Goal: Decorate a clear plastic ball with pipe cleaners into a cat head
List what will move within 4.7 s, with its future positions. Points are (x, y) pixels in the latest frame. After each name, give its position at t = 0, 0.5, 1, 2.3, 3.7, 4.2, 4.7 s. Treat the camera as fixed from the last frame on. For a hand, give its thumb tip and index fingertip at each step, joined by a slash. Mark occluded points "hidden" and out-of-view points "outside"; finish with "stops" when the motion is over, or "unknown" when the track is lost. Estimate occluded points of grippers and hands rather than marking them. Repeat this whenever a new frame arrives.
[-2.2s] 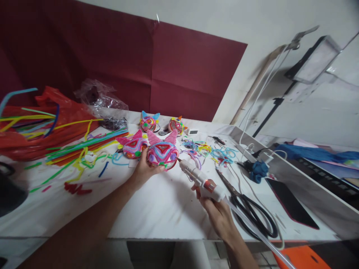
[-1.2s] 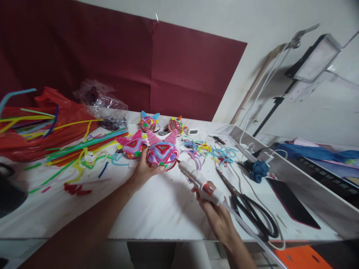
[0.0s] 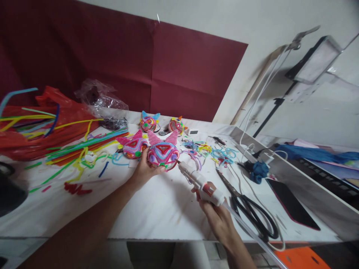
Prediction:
white hot glue gun: (202, 184) (199, 190) hidden (146, 186) (182, 181) (196, 173) (188, 173)
right hand: (200, 196)/(193, 194) (199, 202)/(195, 205) (185, 203)/(176, 193) (180, 198)/(174, 199) (192, 189)/(190, 175) (208, 185)/(198, 173) (194, 175)/(188, 174)

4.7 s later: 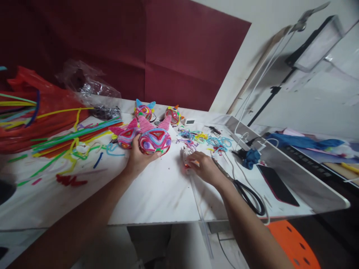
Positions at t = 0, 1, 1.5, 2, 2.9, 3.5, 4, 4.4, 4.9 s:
pink pipe-cleaner cat head: (155, 140) (152, 139) (154, 140) (157, 143) (161, 145) stops
left hand: (159, 153)/(142, 134) (156, 150)/(140, 132) (158, 150)/(142, 135) (160, 153)/(144, 135) (162, 158)/(147, 138) stops
right hand: (191, 163)/(185, 163) (160, 160)/(160, 160) (176, 147)/(179, 149) (173, 147)/(179, 146) (173, 148)/(178, 152) (172, 150)/(181, 149) (170, 154)/(181, 148) stops

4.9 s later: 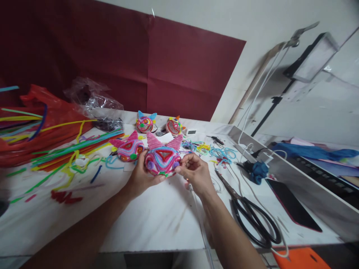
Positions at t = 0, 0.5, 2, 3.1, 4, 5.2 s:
pink pipe-cleaner cat head: (163, 160) (163, 160) (156, 154) (158, 157) stops
left hand: (164, 175)/(150, 150) (165, 176)/(151, 151) (161, 165)/(147, 147) (163, 170)/(145, 148) (158, 171)/(147, 148) (164, 172)/(147, 148)
right hand: (172, 169)/(182, 163) (172, 171)/(182, 163) (175, 183)/(172, 187) (160, 182)/(158, 184) (154, 170)/(154, 172) (158, 173)/(149, 171)

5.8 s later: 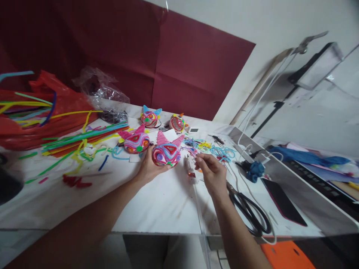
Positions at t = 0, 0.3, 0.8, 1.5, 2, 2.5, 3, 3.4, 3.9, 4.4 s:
left hand: (169, 166)/(157, 146) (169, 167)/(157, 147) (171, 169)/(158, 148) (161, 164)/(160, 149) stops
right hand: (196, 156)/(196, 157) (191, 157)/(191, 157) (178, 169)/(175, 171) (167, 166)/(167, 167) stops

